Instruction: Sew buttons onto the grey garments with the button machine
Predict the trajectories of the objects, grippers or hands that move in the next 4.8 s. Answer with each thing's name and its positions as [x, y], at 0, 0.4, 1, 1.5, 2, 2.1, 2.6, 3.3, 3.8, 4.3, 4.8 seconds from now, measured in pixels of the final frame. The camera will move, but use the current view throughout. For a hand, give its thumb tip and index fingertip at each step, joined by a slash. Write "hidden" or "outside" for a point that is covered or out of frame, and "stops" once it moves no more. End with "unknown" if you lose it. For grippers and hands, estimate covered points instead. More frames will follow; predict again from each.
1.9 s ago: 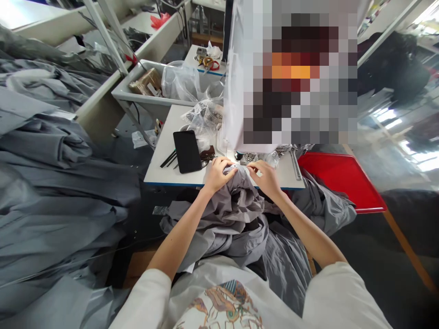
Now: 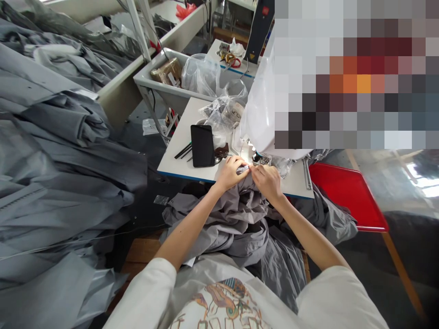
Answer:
right hand: [253, 171]/[249, 167] [252, 174]/[247, 169] [251, 167]/[249, 166] [266, 159]/[263, 159] [264, 160]/[262, 160] [265, 160]/[262, 159] [266, 158]/[264, 159] [253, 166]/[249, 167] [252, 166]/[248, 167] [252, 167]/[251, 168] [252, 169]/[247, 167]

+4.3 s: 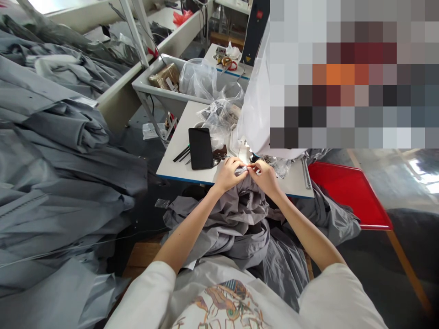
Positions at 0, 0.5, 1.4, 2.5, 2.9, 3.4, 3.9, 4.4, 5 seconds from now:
grey garment: [233, 214] [233, 214] [234, 214] [233, 217] [236, 217] [233, 226] stops
left hand: [246, 171]/[245, 168] [245, 172]/[245, 167] [244, 171]/[245, 167] [246, 172]/[245, 167] [246, 172]/[245, 167] [246, 173]/[245, 168] [246, 172]/[245, 168] [247, 173]/[245, 167] [235, 164]/[231, 170]
right hand: [250, 168]/[249, 169] [250, 170]/[245, 168] [251, 175]/[244, 169] [252, 166]/[253, 169] [253, 165]/[253, 168] [254, 166]/[253, 168] [254, 166]/[253, 168] [254, 167]/[253, 168] [261, 170]/[256, 175]

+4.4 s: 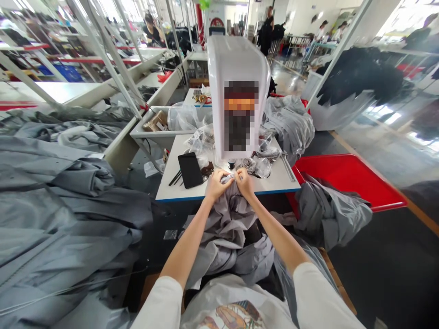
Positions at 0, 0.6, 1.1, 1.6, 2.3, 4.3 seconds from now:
grey garment: [226, 230] [224, 228] [229, 230] [237, 231] [234, 227] [259, 271]
left hand: [232, 179]/[229, 175] [218, 174]/[217, 180] [224, 196]/[216, 197] [222, 230]/[221, 230] [193, 221]/[203, 214] [234, 271]/[232, 271]
right hand: [236, 173]/[236, 174] [240, 174]/[240, 179] [239, 196]/[241, 191] [262, 224]/[266, 233] [265, 220]/[258, 213] [309, 254]/[302, 249]

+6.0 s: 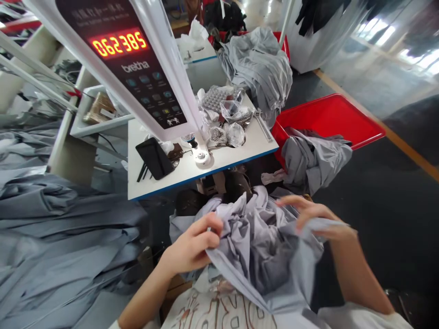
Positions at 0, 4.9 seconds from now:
grey garment: [254, 242] outside
left hand: [219, 247]/[212, 250] outside

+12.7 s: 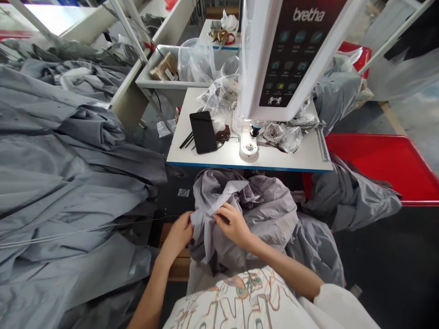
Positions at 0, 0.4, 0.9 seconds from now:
left hand: [199, 214]/[198, 209] [230, 213]/[231, 209] [229, 187]/[228, 195]
right hand: [215, 216]/[214, 220] [231, 216]/[223, 217] [246, 207]/[244, 193]

